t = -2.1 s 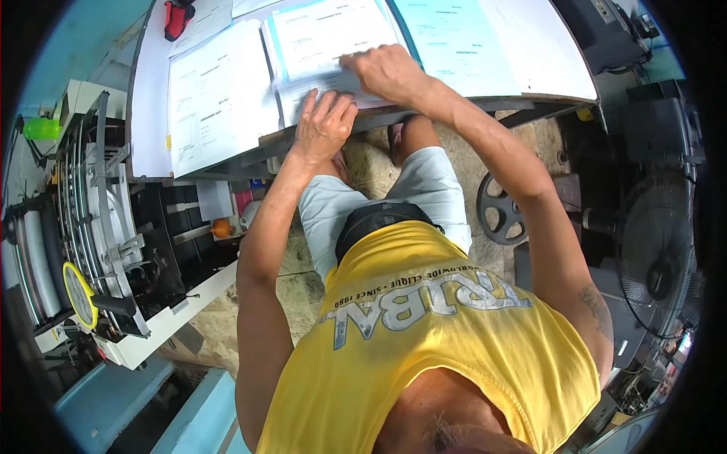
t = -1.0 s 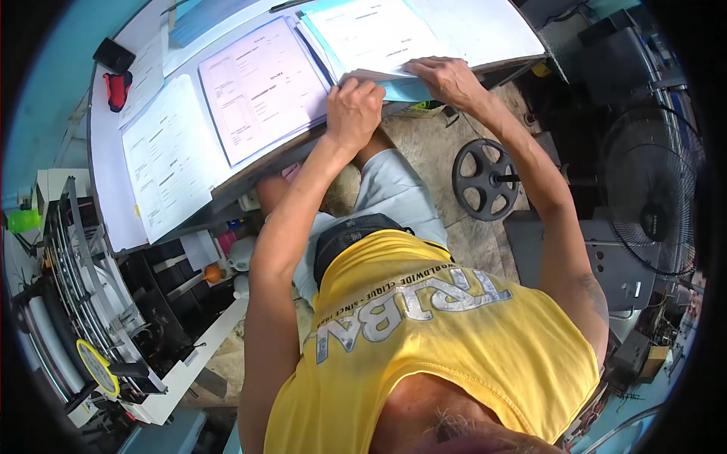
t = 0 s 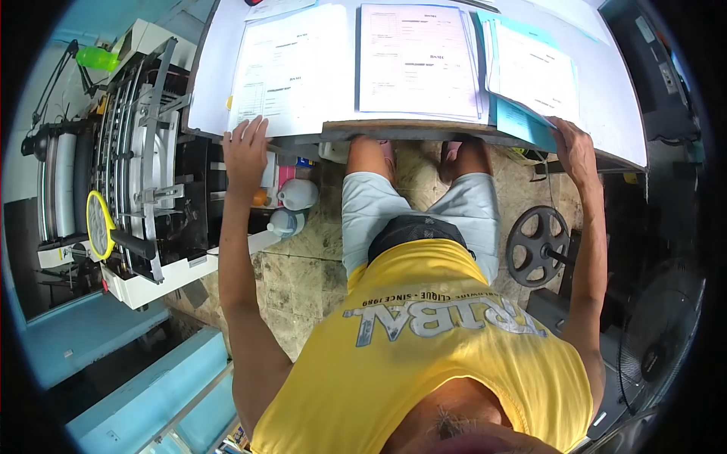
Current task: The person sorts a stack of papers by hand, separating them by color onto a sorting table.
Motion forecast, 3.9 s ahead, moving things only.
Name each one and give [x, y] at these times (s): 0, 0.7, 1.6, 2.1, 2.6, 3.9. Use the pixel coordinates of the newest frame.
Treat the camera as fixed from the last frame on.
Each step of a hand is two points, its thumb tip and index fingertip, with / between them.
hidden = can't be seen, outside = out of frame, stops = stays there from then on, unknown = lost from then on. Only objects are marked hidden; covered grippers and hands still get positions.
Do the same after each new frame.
bundle of collated white, pink and blue forms: [532, 74] [542, 77] [416, 55] [425, 30] [537, 68] [538, 77]
white printed form: [286, 70] [357, 24] hidden hidden hidden hidden
left hand: [271, 137]/[266, 119] [369, 75]/[395, 59] [395, 117]/[402, 110] [477, 138]/[488, 125] [514, 132]/[514, 127] [268, 137]/[264, 124]
right hand: [556, 129]/[551, 118] [573, 114]/[569, 104] [443, 100]/[436, 88] [464, 44]/[447, 35] [570, 112]/[556, 95] [558, 132]/[553, 118]

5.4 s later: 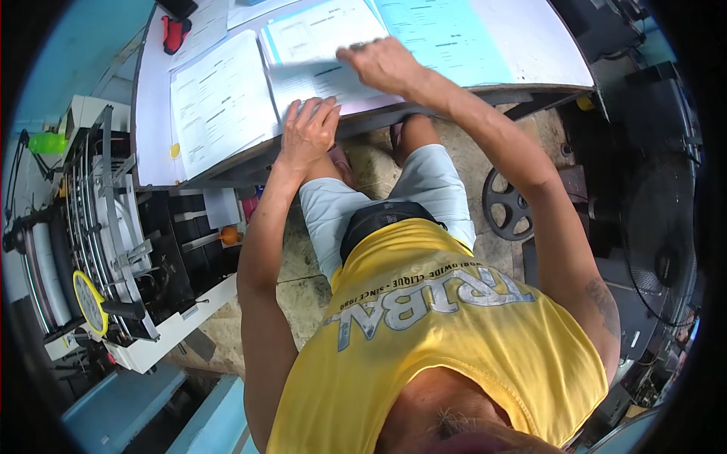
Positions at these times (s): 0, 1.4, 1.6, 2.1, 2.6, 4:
bundle of collated white, pink and blue forms: [324, 34] [441, 37] [439, 38] [438, 31] [444, 31] [324, 37]
white printed form: [222, 104] [222, 104] [222, 104] [217, 111] [239, 55] hidden
left hand: [332, 117]/[335, 109] [439, 98]/[442, 84] [427, 88]/[427, 82] [218, 180]/[209, 164] [262, 93]/[275, 63] [344, 103]/[344, 94]
right hand: [360, 60]/[343, 51] [481, 86]/[471, 69] [478, 91]/[467, 72] [481, 80]/[469, 66] [489, 58]/[488, 51] [353, 66]/[352, 61]

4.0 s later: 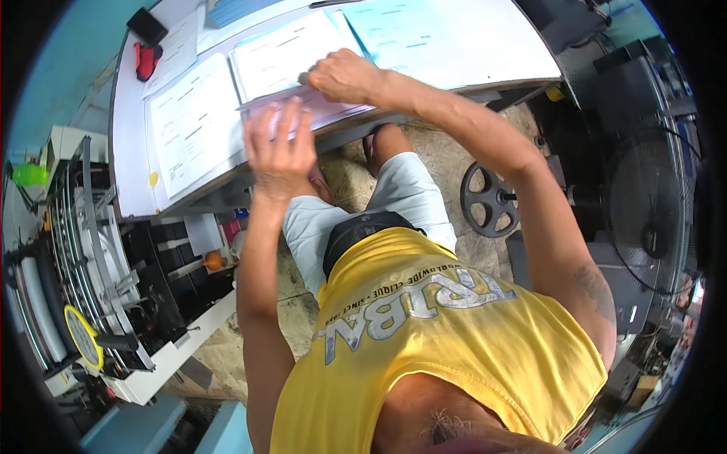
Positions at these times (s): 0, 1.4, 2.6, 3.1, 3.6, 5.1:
bundle of collated white, pink and blue forms: [290, 57] [399, 44] [417, 30] [371, 23] [293, 69] [406, 48]
white printed form: [195, 125] [195, 125] [242, 70] [300, 77] hidden hidden
left hand: [313, 121]/[312, 112] [237, 169]/[216, 151] [273, 110]/[288, 90] [300, 137]/[298, 129] [295, 133]/[291, 126] [322, 126]/[314, 108]
right hand: [319, 84]/[318, 78] [446, 92]/[434, 79] [451, 36]/[450, 36] [375, 9]/outside [325, 122]/[322, 101] [457, 87]/[438, 75]

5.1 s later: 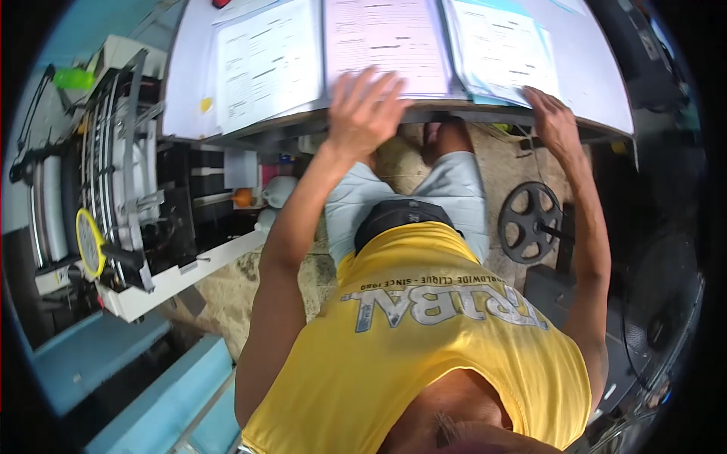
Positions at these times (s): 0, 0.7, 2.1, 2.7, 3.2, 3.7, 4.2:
bundle of collated white, pink and blue forms: [502, 51] [502, 48] [382, 35] [432, 15] [499, 53] [502, 48] [500, 46]
white printed form: [268, 64] [279, 53] hidden hidden hidden hidden hidden
left hand: [402, 100]/[400, 79] [258, 81]/[260, 56] [360, 89]/[365, 82] [488, 111]/[497, 88] [492, 105]/[492, 102] [287, 125]/[267, 103] [245, 100]/[240, 103]
right hand: [540, 107]/[526, 89] [547, 87]/[546, 77] [418, 80]/[408, 64] [490, 20]/[483, 10] [537, 119]/[532, 97] [546, 110]/[533, 92] [548, 101]/[544, 89]

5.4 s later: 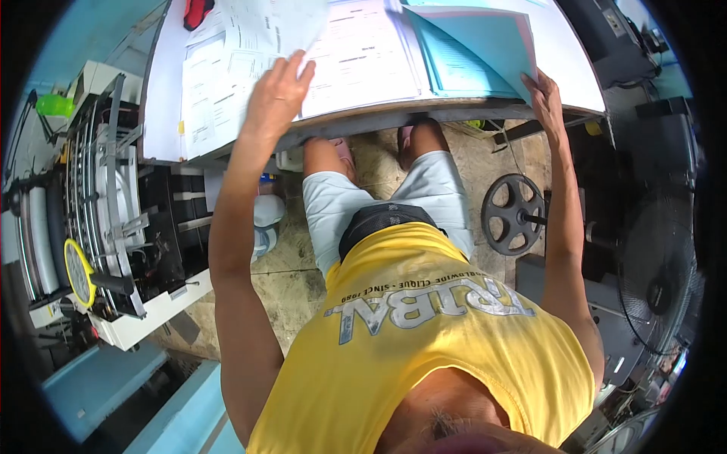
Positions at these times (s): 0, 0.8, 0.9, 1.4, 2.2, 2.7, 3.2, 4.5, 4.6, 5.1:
bundle of collated white, pink and blue forms: [483, 40] [341, 18] [346, 47] [346, 39] [469, 51] [484, 45] [507, 21] [479, 56] [479, 55] [473, 50]
white printed form: [278, 28] [348, 69] hidden hidden hidden hidden hidden hidden hidden hidden
white printed form: [218, 100] [218, 100] [218, 100] [218, 100] [218, 100] [218, 100] [218, 100] [235, 85] [236, 86] [227, 80]
left hand: [291, 79]/[310, 60] [348, 117]/[352, 106] [342, 117]/[346, 107] [402, 119]/[406, 108] [464, 106]/[467, 101] [460, 104]/[466, 100] [453, 99]/[457, 88] [223, 151]/[222, 142] [221, 146]/[219, 143] [191, 124]/[189, 120]
right hand: [525, 75]/[521, 63] [394, 43]/[382, 30] [384, 74]/[370, 64] [376, 63]/[378, 56] [514, 99]/[498, 82] [517, 93]/[508, 76] [523, 34]/[516, 21] [505, 103]/[497, 90] [504, 99]/[499, 88] [519, 85]/[517, 73]

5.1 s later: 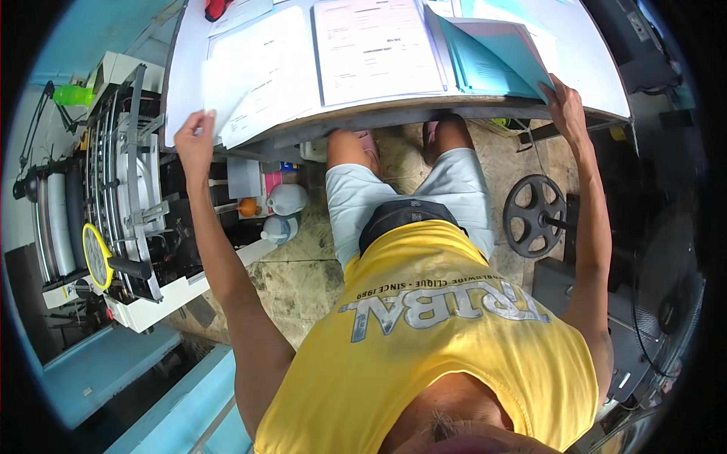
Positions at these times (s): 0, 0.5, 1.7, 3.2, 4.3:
bundle of collated white, pink and blue forms: [500, 48] [522, 39] [385, 32] [544, 33] [583, 73]
white printed form: [250, 70] [324, 23] hidden hidden hidden
left hand: [214, 114]/[212, 110] [357, 77]/[379, 61] [400, 94]/[404, 82] [475, 45]/[437, 18] [557, 32]/[546, 29]
right hand: [545, 86]/[544, 73] [553, 70]/[551, 61] [417, 62]/[414, 55] [604, 52]/[602, 36] [613, 94]/[619, 97]

